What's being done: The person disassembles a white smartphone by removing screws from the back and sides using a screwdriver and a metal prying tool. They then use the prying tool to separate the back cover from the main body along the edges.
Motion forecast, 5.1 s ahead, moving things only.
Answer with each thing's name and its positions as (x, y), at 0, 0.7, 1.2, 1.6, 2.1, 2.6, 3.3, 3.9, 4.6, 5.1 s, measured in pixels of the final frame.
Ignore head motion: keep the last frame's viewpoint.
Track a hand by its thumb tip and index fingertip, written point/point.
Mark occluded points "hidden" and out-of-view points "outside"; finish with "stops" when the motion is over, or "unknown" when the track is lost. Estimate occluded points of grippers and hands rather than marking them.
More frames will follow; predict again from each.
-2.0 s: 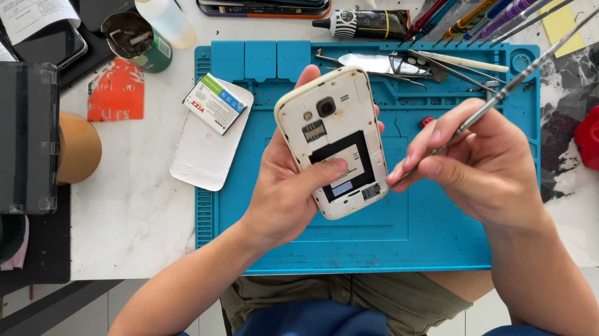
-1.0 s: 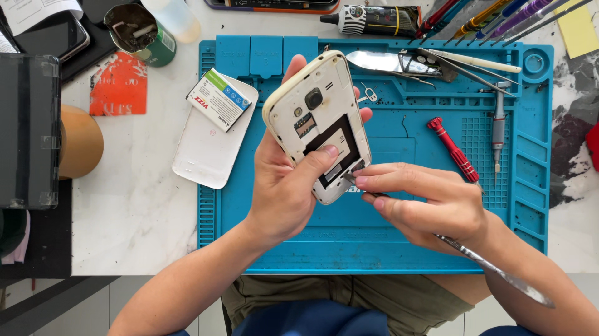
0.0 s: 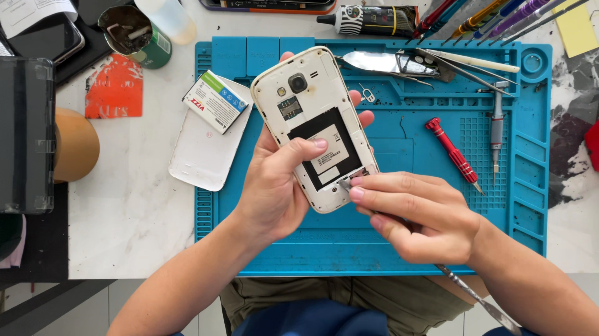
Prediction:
white smartphone: (315, 129) (363, 184) (309, 182) (335, 190) (345, 200) (360, 195) (359, 200) stops
metal prying tool: (432, 261) (480, 197) (480, 168) (443, 82) (460, 158) (441, 199) (451, 224) (439, 238) (431, 235) (431, 239)
left hand: (326, 141)/(293, 61) (359, 193)/(377, 147) (358, 214)/(294, 107) (397, 212)/(319, 167) (384, 197)/(325, 190) (356, 191)/(334, 189) (357, 181)/(340, 177) (353, 176)/(336, 184) (355, 180)/(341, 179) (338, 169)/(328, 186)
right hand: (370, 207)/(358, 197) (396, 211)/(427, 194) (399, 184)/(417, 179) (429, 141)/(411, 132) (397, 168)/(419, 160) (394, 187)/(397, 196) (407, 200)/(419, 211) (401, 219)/(393, 199) (398, 218)/(403, 208) (399, 217)/(408, 216)

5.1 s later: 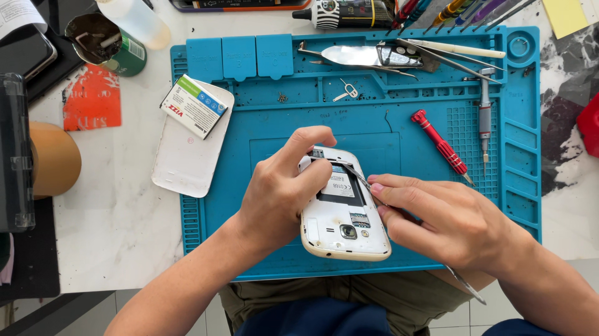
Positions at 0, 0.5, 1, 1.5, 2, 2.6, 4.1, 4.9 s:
white smartphone: (343, 203) (331, 179) (366, 202) (359, 185) (354, 186) (345, 208) (335, 211) (336, 207)
metal prying tool: (416, 235) (491, 155) (472, 118) (478, 115) (445, 151) (529, 120) (431, 261) (500, 269)
left hand: (320, 168)/(309, 186) (337, 161)/(320, 183) (356, 194)/(296, 111) (377, 209)/(351, 170) (370, 196)/(355, 170) (360, 201)/(375, 178) (364, 193)/(357, 174) (367, 200)/(357, 179)
right hand: (384, 215)/(393, 213) (451, 153)/(454, 147) (418, 165)/(402, 153) (426, 155)/(393, 146) (417, 152)/(395, 132) (519, 138)/(500, 118) (405, 226)/(402, 202) (423, 220)/(422, 193)

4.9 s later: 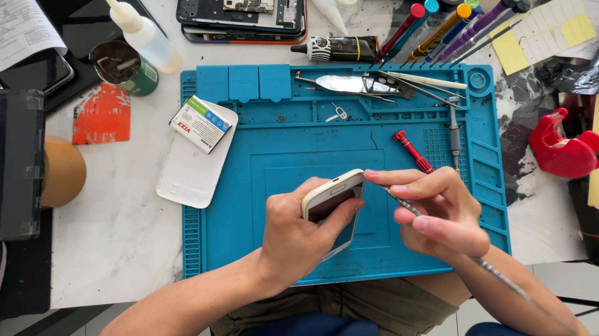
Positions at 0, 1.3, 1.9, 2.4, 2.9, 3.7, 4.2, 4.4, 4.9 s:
white smartphone: (333, 211) (337, 211) (343, 210) (347, 211) (345, 210) (348, 206) (342, 225) (344, 216) (349, 222)
metal prying tool: (473, 258) (468, 275) (502, 238) (515, 221) (430, 273) (466, 262) (505, 181) (516, 164) (494, 197)
left hand: (360, 204)/(351, 186) (365, 214)/(358, 186) (367, 216)/(352, 210) (370, 221)/(361, 207) (370, 221)/(361, 206) (370, 214)/(361, 199) (359, 214)/(357, 177) (362, 213)/(362, 174) (370, 222)/(374, 196)
right hand: (408, 220)/(406, 197) (406, 227)/(407, 210) (405, 203)/(422, 218) (413, 205)/(436, 215) (397, 228)/(397, 206) (400, 207)/(412, 225) (431, 181)/(449, 186) (462, 166)/(482, 163) (392, 188)/(415, 185)

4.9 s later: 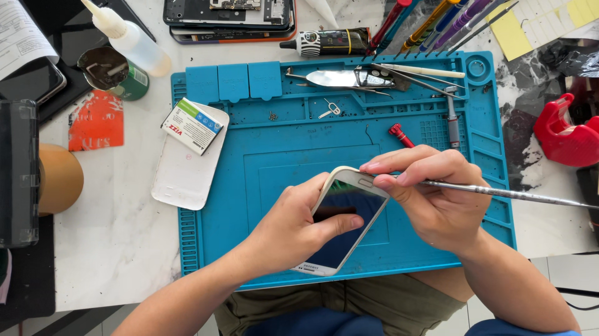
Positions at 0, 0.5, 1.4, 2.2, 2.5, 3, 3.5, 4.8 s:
white smartphone: (341, 220) (341, 203) (352, 214) (340, 203) (312, 200) (313, 197) (335, 193) (319, 194)
metal prying tool: (487, 190) (422, 272) (492, 217) (501, 231) (485, 142) (472, 124) (470, 141) (416, 128)
left hand: (361, 220)/(365, 192) (357, 209)/(337, 205) (363, 226)/(342, 220) (352, 219)/(341, 199) (317, 202)/(324, 214) (325, 219)/(319, 234) (347, 191)/(347, 163) (338, 164)/(332, 160)
right hand: (382, 184)/(404, 181) (375, 213)/(368, 194) (392, 210)/(406, 210) (485, 222)/(515, 233) (417, 199)/(448, 184) (400, 213)/(440, 188) (385, 177)/(440, 183) (360, 162)/(395, 173)

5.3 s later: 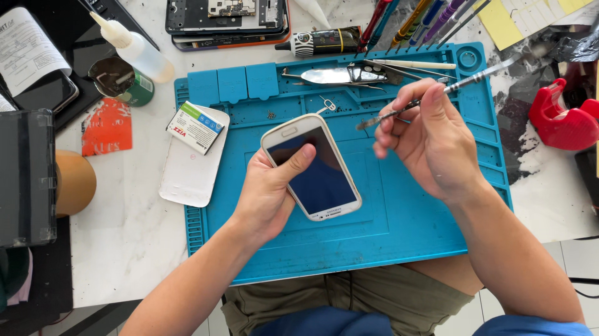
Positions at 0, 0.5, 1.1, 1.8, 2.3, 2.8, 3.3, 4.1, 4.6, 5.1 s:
white smartphone: (312, 168) (305, 162) (307, 165) (314, 171) (316, 172) (306, 165) (303, 161) (317, 226) (317, 230) (317, 232)
metal prying tool: (449, 90) (427, 122) (431, 141) (411, 235) (458, 220) (431, 222) (481, 162) (387, 165) (378, 186) (373, 190)
left hand: (310, 151)/(309, 129) (316, 154)/(309, 129) (322, 158)/(315, 133) (336, 191)/(323, 178) (324, 198)/(317, 188) (327, 185)/(318, 175) (297, 155)/(297, 127) (347, 206)/(351, 181) (349, 209)/(354, 180) (348, 199)/(359, 178)
right hand: (434, 87)/(399, 109) (361, 143)/(359, 136) (349, 143)/(364, 144) (356, 170)/(364, 183) (361, 167)/(381, 177) (355, 176)/(374, 182) (402, 147)/(401, 148) (335, 193)/(355, 172) (327, 204)/(354, 180) (326, 200)/(359, 191)

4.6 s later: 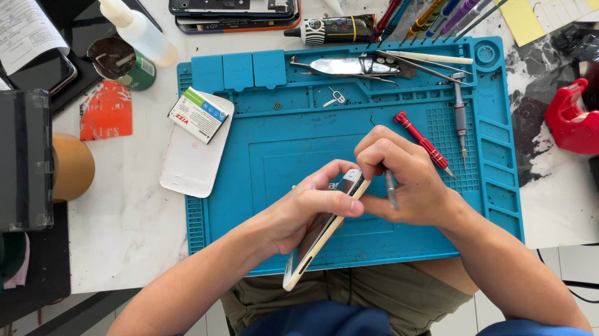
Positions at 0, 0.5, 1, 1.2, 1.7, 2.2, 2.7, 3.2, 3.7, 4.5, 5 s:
white smartphone: (324, 227) (323, 230) (317, 218) (315, 198) (330, 197) (331, 188) (332, 179) (304, 176) (302, 185) (291, 135) (279, 129)
metal prying tool: (389, 185) (384, 188) (387, 166) (360, 137) (359, 123) (361, 122) (349, 102) (407, 82) (432, 107) (467, 73) (430, 112)
left hand: (358, 207)/(363, 177) (357, 197)/(368, 175) (351, 171)/(367, 176) (326, 142)/(361, 166) (348, 193)/(364, 163) (345, 184)/(353, 159) (346, 176)/(343, 160) (317, 157)/(316, 109) (320, 160)/(347, 156) (295, 133)/(296, 115) (297, 137)/(291, 109)
right hand: (335, 201)/(364, 177) (334, 197)/(370, 190) (333, 193)/(361, 160) (339, 187)/(358, 151) (348, 186)/(375, 162) (348, 180)/(374, 154) (351, 172)/(384, 143) (395, 106)/(378, 86) (361, 152)/(396, 146) (447, 80)/(424, 95) (377, 122)/(385, 121)

